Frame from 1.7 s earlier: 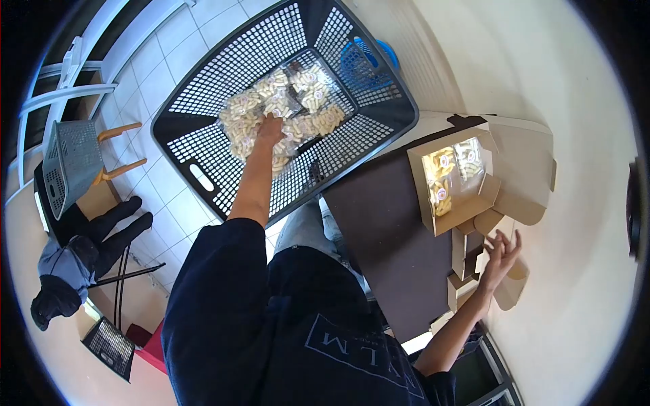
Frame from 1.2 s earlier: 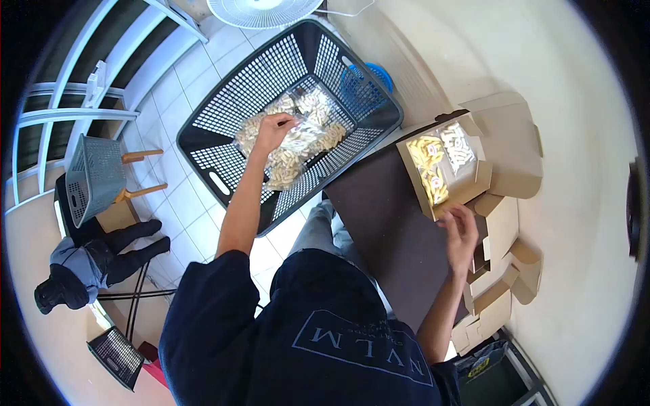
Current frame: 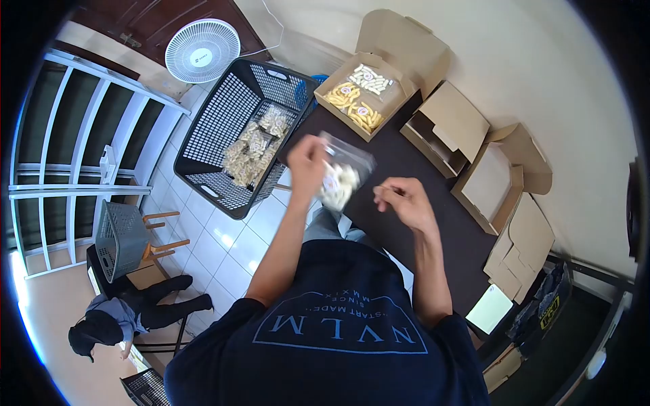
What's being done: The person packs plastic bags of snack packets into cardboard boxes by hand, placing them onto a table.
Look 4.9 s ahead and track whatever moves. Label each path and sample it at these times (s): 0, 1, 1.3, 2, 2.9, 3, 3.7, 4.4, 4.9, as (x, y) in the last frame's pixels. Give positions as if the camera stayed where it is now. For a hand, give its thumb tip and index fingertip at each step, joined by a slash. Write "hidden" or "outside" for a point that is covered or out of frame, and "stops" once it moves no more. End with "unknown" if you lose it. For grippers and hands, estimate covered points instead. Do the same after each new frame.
clear bag of white snacks: (341, 175) (349, 184) (350, 179) (351, 183) (347, 114) (374, 92) (381, 81) (389, 92) (399, 97)
left hand: (322, 140)/(326, 149) (324, 150)/(326, 160) (322, 149)/(329, 159) (354, 183)/(351, 170) (336, 147)/(334, 136) (328, 152)/(330, 145) (256, 127)/(259, 128) (234, 153)/(227, 158) (233, 155)/(227, 165)
right hand: (378, 189)/(379, 200) (350, 188)/(350, 177) (353, 197)/(351, 181) (353, 193)/(351, 184) (368, 113)/(370, 104) (392, 92)/(391, 83) (374, 80)/(388, 70) (371, 90)/(393, 84) (379, 96)/(400, 90)

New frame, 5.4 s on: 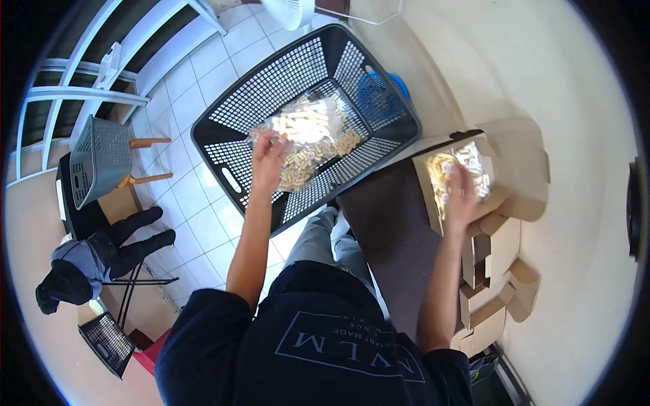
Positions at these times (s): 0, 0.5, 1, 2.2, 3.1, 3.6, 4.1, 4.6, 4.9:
clear bag of white snacks: (307, 122) (423, 237) (433, 293) (395, 310) (391, 269) (420, 270) (431, 246) (450, 197) (449, 191)
left hand: (283, 141)/(280, 133) (403, 254)/(396, 229) (418, 307)/(425, 282) (412, 299)/(406, 300) (401, 250)/(398, 252) (417, 276)/(415, 261) (427, 249)/(428, 233) (365, 186)/(361, 180) (330, 168)/(326, 166)
right hand: (456, 171)/(457, 167) (433, 259)/(437, 243) (442, 308)/(444, 296) (420, 319)/(419, 311) (440, 316)/(435, 322) (422, 282)/(423, 270) (438, 252)/(437, 242) (454, 201)/(461, 186) (451, 198)/(467, 185)

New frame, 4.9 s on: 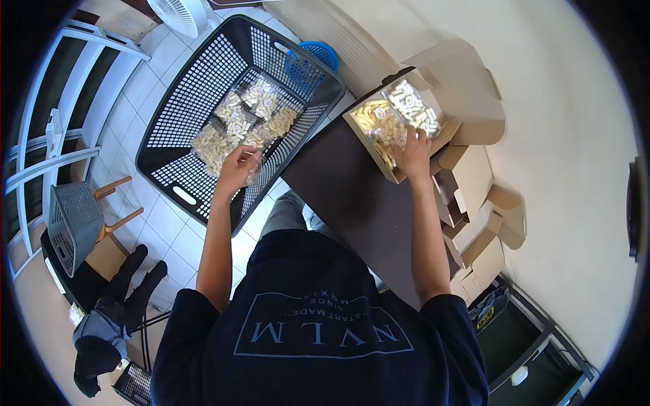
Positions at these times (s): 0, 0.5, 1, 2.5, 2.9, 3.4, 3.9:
clear bag of white snacks: hidden (239, 170) (243, 170) (392, 206) (393, 257) (377, 275) (357, 285)
left hand: (258, 154)/(256, 153) (229, 145)/(226, 148) (247, 168)/(229, 169) (360, 231)/(360, 222) (386, 245)/(386, 235) (368, 248)/(369, 242) (366, 258)/(362, 260)
right hand: (394, 143)/(408, 126) (387, 146)/(392, 145) (382, 149)/(388, 150) (393, 205)/(383, 197) (392, 256)/(384, 245) (377, 275)/(367, 265) (369, 269)/(368, 267)

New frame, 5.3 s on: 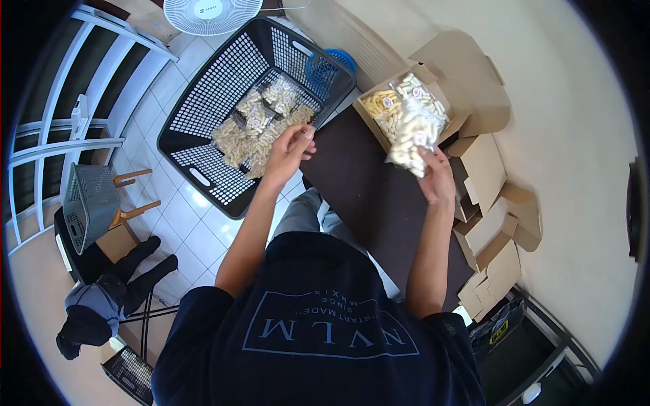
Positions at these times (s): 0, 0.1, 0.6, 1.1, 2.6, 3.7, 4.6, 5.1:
clear bag of white snacks: (414, 138) (412, 125) (391, 103) stops
clear bag of white snacks: hidden hidden hidden hidden (302, 182) (430, 249) (396, 264) (391, 246)
left hand: (307, 132)/(310, 126) (299, 131)/(301, 127) (266, 122)/(269, 120) (241, 131)/(242, 130) (285, 160)/(305, 164) (432, 217)/(430, 218) (413, 239)/(405, 241) (396, 212)/(391, 218)
right hand: (419, 146)/(416, 140) (419, 134)/(418, 130) (388, 101)/(412, 107) (380, 109)/(388, 107) (329, 179)/(321, 164) (424, 260)/(427, 244) (413, 244)/(409, 247) (411, 252)/(408, 254)

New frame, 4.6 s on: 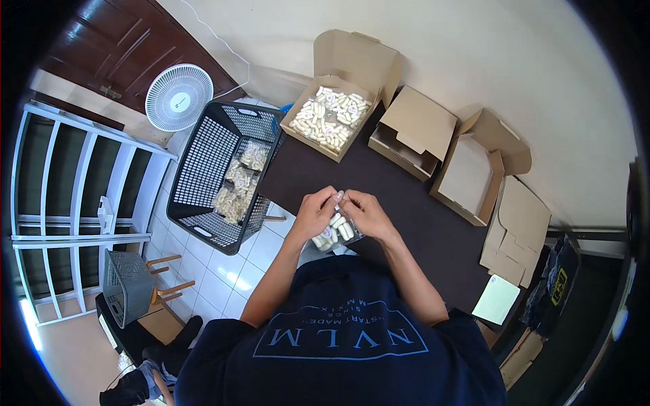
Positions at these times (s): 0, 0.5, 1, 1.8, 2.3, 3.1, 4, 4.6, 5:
clear bag of white snacks: (335, 227) (316, 208) (278, 130) (299, 80) (299, 71) stops
left hand: (338, 197)/(337, 204) (316, 182)/(318, 191) (269, 149)/(276, 149) (271, 125)/(272, 125) (302, 87)/(301, 82) (325, 77)/(323, 79) (352, 98)/(350, 96) (335, 73)/(334, 62) (317, 64)/(318, 67)
right hand: (342, 202)/(345, 209) (340, 209)/(344, 214) (315, 168)/(325, 150) (326, 104)/(337, 92) (372, 82)/(380, 87) (377, 87)/(380, 95) (389, 84)/(393, 90) (388, 77)/(391, 84) (390, 72)/(394, 77)

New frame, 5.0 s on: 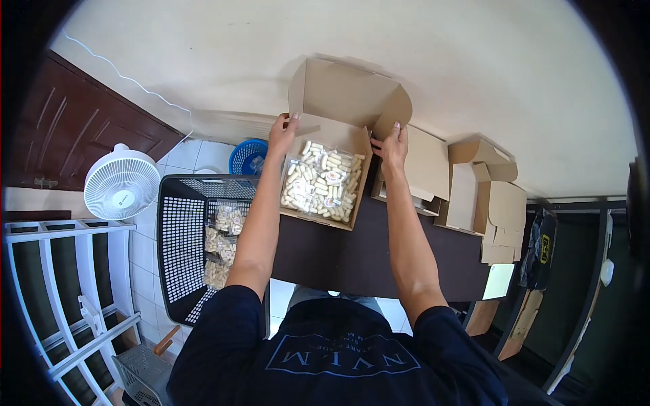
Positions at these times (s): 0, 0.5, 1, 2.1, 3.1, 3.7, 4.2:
brown cardboard box with hinged lid: (326, 174) (326, 180) (323, 188) (319, 185) (320, 187) (324, 182) (336, 136)
left hand: (296, 114)/(293, 114) (285, 122)/(284, 129) (285, 172)/(285, 164) (292, 224)/(273, 209) (285, 212)/(277, 201) (283, 209)/(282, 207) (307, 153)/(297, 152)
right hand: (395, 122)/(393, 121) (395, 125)/(386, 132) (365, 191)/(379, 163) (324, 231)/(321, 214) (296, 231)/(294, 209) (330, 210)/(347, 187) (390, 208)/(392, 210)

